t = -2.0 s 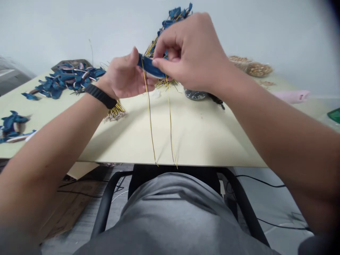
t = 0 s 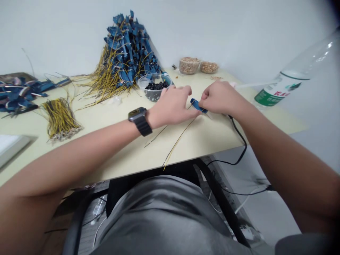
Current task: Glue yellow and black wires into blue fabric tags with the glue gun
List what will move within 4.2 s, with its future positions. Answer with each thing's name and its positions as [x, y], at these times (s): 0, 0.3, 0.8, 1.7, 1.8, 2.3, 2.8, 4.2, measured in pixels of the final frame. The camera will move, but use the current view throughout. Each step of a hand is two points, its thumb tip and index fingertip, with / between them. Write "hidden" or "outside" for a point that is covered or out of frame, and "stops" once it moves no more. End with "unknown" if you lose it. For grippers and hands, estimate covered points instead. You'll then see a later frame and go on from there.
blue fabric tag with two wires attached: [198, 106] [200, 108] [200, 110] [202, 111] [202, 111] [202, 111] [202, 111] [204, 113]
left hand: [199, 113]/[193, 101] [205, 116]/[197, 101] [204, 119]/[200, 106] [201, 120]/[195, 113] [201, 120]/[195, 114] [201, 120]/[195, 115] [201, 121]/[195, 115] [205, 123]/[198, 109]
right hand: [203, 106]/[203, 107] [204, 109]/[203, 110] [204, 110]/[202, 109] [213, 119]/[203, 118] [212, 119]/[203, 118] [211, 119]/[202, 119] [215, 114]/[205, 111] [210, 113]/[201, 109]

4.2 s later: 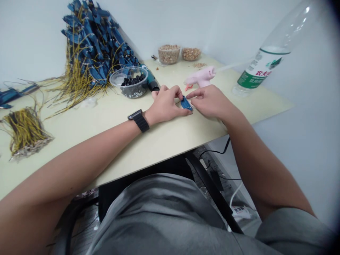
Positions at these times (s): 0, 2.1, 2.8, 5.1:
left hand: [189, 115]/[181, 101] [133, 127]/[113, 139] [75, 95]/[74, 96] outside
right hand: [193, 104]/[184, 101] [134, 97]/[126, 96] [129, 96]/[121, 95] [124, 108]/[122, 107]

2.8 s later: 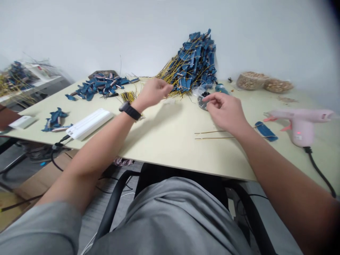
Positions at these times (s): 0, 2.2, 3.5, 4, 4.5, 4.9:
handful of blue fabric tags: hidden [108, 77] [158, 93] stops
handful of blue fabric tags: hidden hidden [103, 87] [103, 87] [98, 87] [106, 59]
left hand: [168, 94]/[168, 94] [110, 85]/[106, 82] [128, 77]/[125, 69] [111, 91]/[96, 84] [106, 92]/[99, 88] [113, 71]/[107, 65]
right hand: [209, 108]/[201, 104] [201, 115]/[199, 113] [201, 117]/[195, 117] stops

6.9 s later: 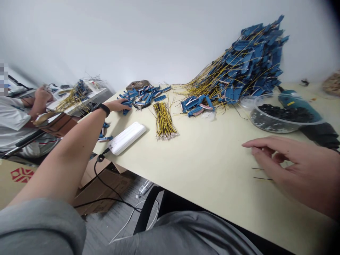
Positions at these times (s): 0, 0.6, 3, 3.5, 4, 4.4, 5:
blue fabric tag: hidden hidden hidden [107, 120] [107, 120] [107, 120] [112, 110]
handful of blue fabric tags: [126, 105] [124, 95] [198, 101] hidden hidden hidden hidden
handful of blue fabric tags: [104, 132] [104, 132] [105, 122] [166, 91] [192, 102] hidden hidden
left hand: [131, 109]/[129, 102] [126, 100]/[122, 98] [112, 123]/[115, 120] [167, 95]/[174, 92] [186, 84]/[187, 84] [118, 111]/[102, 113] [119, 110]/[108, 112]

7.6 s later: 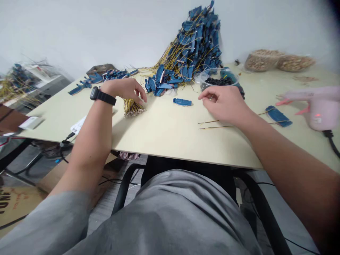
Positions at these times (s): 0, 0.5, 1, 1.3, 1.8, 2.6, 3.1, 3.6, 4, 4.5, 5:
blue fabric tag: [182, 102] [182, 102] [182, 102] [182, 102] [184, 102] hidden hidden [236, 39] [185, 105] [187, 108] [187, 108]
yellow and black wire pair with white connector: hidden [140, 89] [150, 105] [157, 116] [158, 115] [149, 123] [149, 126] [153, 121] [156, 118] [154, 120] [179, 100]
left hand: [143, 104]/[142, 102] [144, 80]/[145, 78] unknown
right hand: [202, 102]/[198, 102] [201, 101]/[198, 102] [199, 96]/[192, 98] [186, 98]/[182, 100] [188, 104]/[188, 105] [257, 62]/[253, 63] [248, 74]/[247, 80] [242, 43]/[236, 46] [191, 107]/[193, 107] [186, 100]/[186, 101] [184, 100]/[187, 100]

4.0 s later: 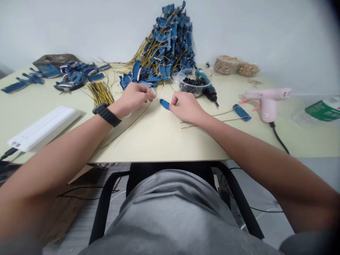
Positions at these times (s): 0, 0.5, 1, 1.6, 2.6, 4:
yellow and black wire pair with white connector: [135, 119] [133, 122] [159, 99] [159, 103] stops
left hand: [155, 97]/[151, 99] [162, 105]/[157, 107] [169, 106]/[159, 96] [171, 118]/[167, 99] [172, 120]/[165, 104] [175, 120]/[166, 105]
right hand: [171, 106]/[173, 107] [166, 99]/[167, 101] [165, 100]/[167, 99] [165, 100]/[168, 100] [164, 105]/[172, 103] [172, 103]/[169, 106]

